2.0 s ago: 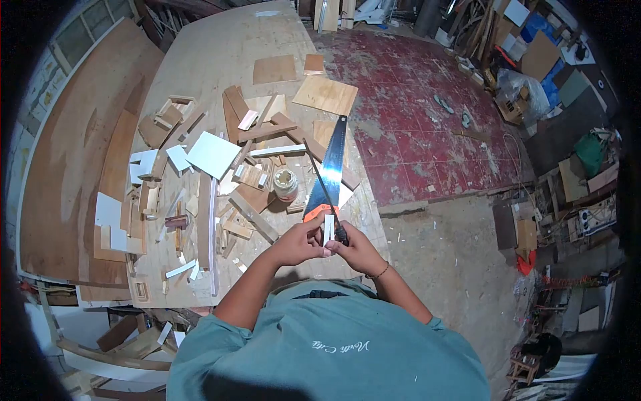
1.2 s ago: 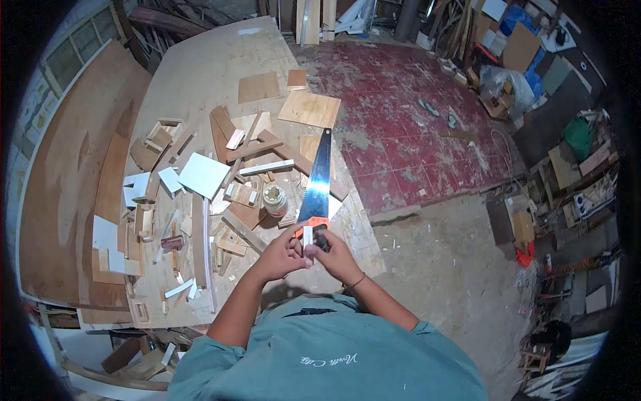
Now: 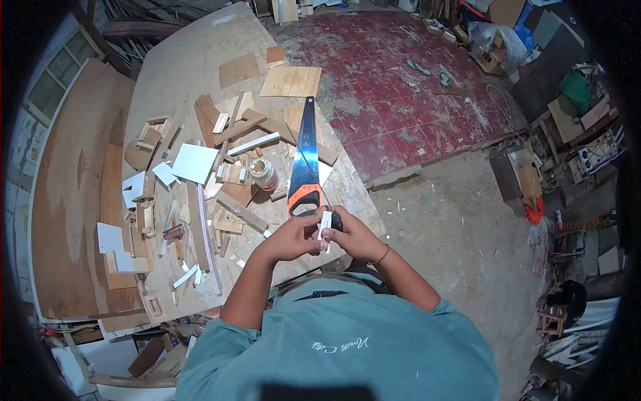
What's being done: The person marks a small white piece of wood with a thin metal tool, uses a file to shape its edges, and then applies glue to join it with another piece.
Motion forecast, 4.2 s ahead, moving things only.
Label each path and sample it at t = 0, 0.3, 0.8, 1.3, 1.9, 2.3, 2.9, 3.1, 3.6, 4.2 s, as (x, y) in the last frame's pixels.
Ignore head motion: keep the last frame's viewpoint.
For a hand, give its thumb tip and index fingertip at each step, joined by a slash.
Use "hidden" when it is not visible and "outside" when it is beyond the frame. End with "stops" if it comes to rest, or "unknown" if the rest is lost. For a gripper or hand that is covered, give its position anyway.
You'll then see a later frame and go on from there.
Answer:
thin hacksaw blade with black taped handle: (320, 188) (314, 189) (307, 181) (287, 171) (273, 173) (278, 175) (290, 184) (316, 190) (388, 188) (379, 192)
small white wood piece: (327, 228) (324, 229) (317, 208) (301, 217) (284, 220) (284, 217) (288, 218) (311, 213) (366, 190) (366, 192)
short white-faced wood block: (322, 226) (320, 225) (298, 210) (280, 214) (265, 220) (266, 214) stops
left hand: (327, 246)/(331, 215) (324, 247)/(327, 229) (294, 225)/(299, 205) (276, 223)/(280, 217) (251, 215)/(258, 222) (255, 210)/(259, 220) (290, 228)/(288, 210) (306, 221)/(307, 206) (364, 194)/(366, 186) (369, 195)/(367, 191)
right hand: (324, 232)/(323, 214) (320, 234)/(318, 217) (316, 215)/(311, 195) (300, 219)/(300, 210) (282, 218)/(285, 212) (282, 215)/(286, 210) (285, 220)/(292, 218) (309, 216)/(316, 215) (387, 218)/(387, 209) (390, 213)/(389, 205)

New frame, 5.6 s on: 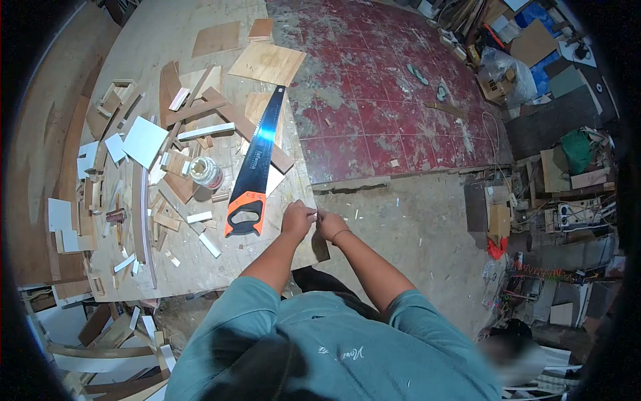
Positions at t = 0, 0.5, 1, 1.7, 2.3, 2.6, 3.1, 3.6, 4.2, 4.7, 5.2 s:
thin hacksaw blade with black taped handle: (317, 211) (320, 215) (319, 216) (322, 228) (307, 184) (198, 195) (132, 251) (171, 212) stops
small white wood piece: (311, 214) (314, 215) (313, 214) (315, 214) (282, 237) (200, 287) (141, 316) (107, 300) (94, 270) (95, 261) (90, 260)
left hand: (315, 218)/(314, 212) (315, 218)/(314, 212) (316, 219)/(315, 213) (316, 218)/(315, 213) (279, 246)/(281, 231) (199, 293)/(194, 279) (146, 320)/(140, 309) (104, 298)/(107, 295) (91, 268)/(101, 278) (96, 258)/(101, 265) (91, 263)/(94, 256)
right hand: (320, 221)/(319, 215) (322, 228)/(320, 222) (319, 223)/(319, 217) (328, 242)/(328, 232) (314, 246)/(313, 237) (205, 297)/(197, 274) (137, 318)/(138, 314) (152, 256)/(149, 233) (92, 285)/(87, 272) (95, 273)/(90, 259) (94, 266)/(91, 252)

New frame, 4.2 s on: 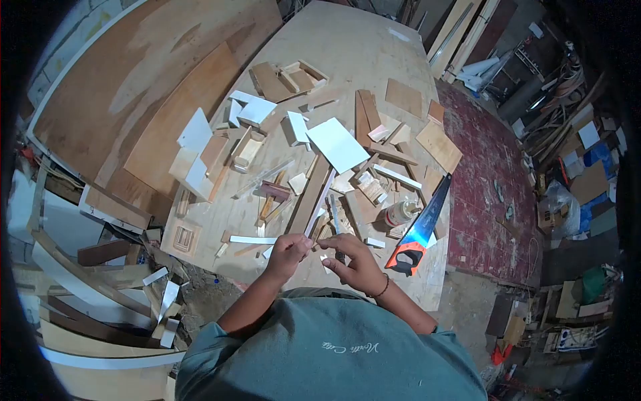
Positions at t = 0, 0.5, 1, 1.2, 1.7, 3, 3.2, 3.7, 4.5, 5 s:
thin hacksaw blade with black taped handle: (335, 216) (335, 216) (335, 216) (335, 216) (336, 233) (315, 285) (334, 299) (382, 312) (430, 302) (434, 270)
small white wood piece: (306, 244) (305, 233) (328, 234) (328, 242) (314, 237) (378, 299) (399, 311) (435, 318) (466, 324) (441, 313)
left hand: (309, 240)/(304, 255) (319, 233)/(311, 241) (333, 238)/(333, 232) (331, 245)/(331, 242) (318, 239)/(315, 248) (384, 305)/(379, 298) (406, 320)/(400, 310) (442, 322)/(433, 318) (473, 326)/(462, 321) (447, 305)/(434, 317)
right hand: (324, 263)/(322, 245) (324, 250)/(322, 231) (338, 243)/(340, 227) (334, 249)/(336, 237) (337, 245)/(342, 243) (380, 314)/(386, 310) (403, 324)/(407, 320) (446, 326)/(447, 322) (466, 320)/(464, 318) (452, 297)/(446, 302)

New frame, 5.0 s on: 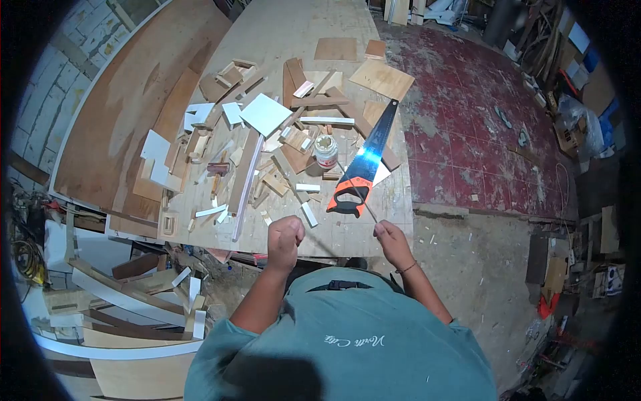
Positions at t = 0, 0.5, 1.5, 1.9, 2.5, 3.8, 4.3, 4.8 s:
thin hacksaw blade with black taped handle: (363, 200) (371, 203) (339, 180) stops
small white wood piece: (298, 235) (259, 220) (254, 250) (215, 249) (200, 207) (201, 182) (205, 191) (228, 208)
narrow white wood strip: (309, 215) (309, 215) (307, 213) (272, 217) (263, 205) (221, 188) (223, 198) (245, 214)
left hand: (294, 221)/(297, 241) (272, 211)/(270, 229) (252, 247)/(252, 240) (213, 246)/(214, 239) (197, 203)/(205, 197) (200, 184)/(205, 168) (205, 192)/(208, 176) (228, 211)/(229, 191)
right hand: (377, 226)/(377, 235) (369, 226)/(366, 232) (304, 223)/(309, 211) (263, 217)/(262, 221) (253, 208)/(254, 205) (203, 185)/(211, 180) (205, 197)/(212, 188) (228, 215)/(234, 203)

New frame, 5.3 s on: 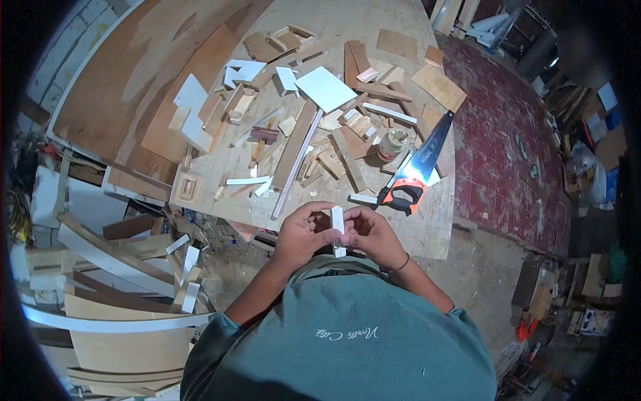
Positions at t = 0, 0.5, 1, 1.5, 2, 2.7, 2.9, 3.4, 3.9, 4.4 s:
small white wood piece: (335, 227) (363, 228) (388, 232) (393, 233) (382, 218) (332, 191) (332, 198) (318, 197) (335, 209) (342, 204)
narrow white wood strip: (340, 231) (361, 232) (379, 235) (386, 237) (378, 224) (369, 203) (364, 202) (359, 195) (343, 200) (339, 202)
left hand: (339, 235)/(332, 205) (368, 233)/(361, 207) (393, 242)/(388, 213) (395, 243)/(395, 215) (387, 227)/(384, 199) (332, 190)/(333, 173) (328, 195)/(334, 181) (320, 189)/(336, 186) (328, 190)/(339, 198) (348, 213)/(344, 194)
right hand: (342, 236)/(341, 221) (374, 240)/(368, 220) (395, 245)/(392, 223) (399, 246)/(398, 223) (390, 229)/(386, 208) (374, 201)/(367, 196) (370, 200)/(363, 195) (357, 194)/(358, 181) (351, 206)/(347, 200) (353, 206)/(347, 197)

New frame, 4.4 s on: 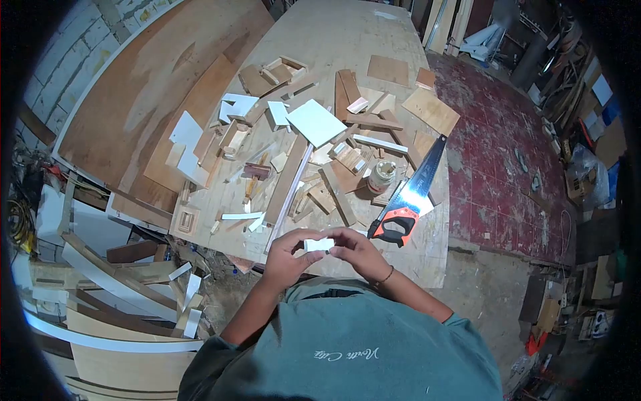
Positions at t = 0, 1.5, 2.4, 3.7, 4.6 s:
thin hacksaw blade with black taped handle: (388, 207) (388, 207) (383, 210) (381, 265) (356, 222)
small white wood piece: (317, 247) (281, 257) (265, 268) (343, 226) (361, 224)
short white-faced wood block: hidden (350, 235) (315, 205) stops
left hand: (323, 255)/(320, 237) (270, 247)/(285, 257) (256, 257)/(268, 267) (341, 224)/(338, 210) (353, 220)/(354, 212)
right hand: (330, 248)/(325, 238) (354, 244)/(356, 230) (370, 239)/(375, 225) (377, 275)/(374, 267) (376, 281)/(379, 268)

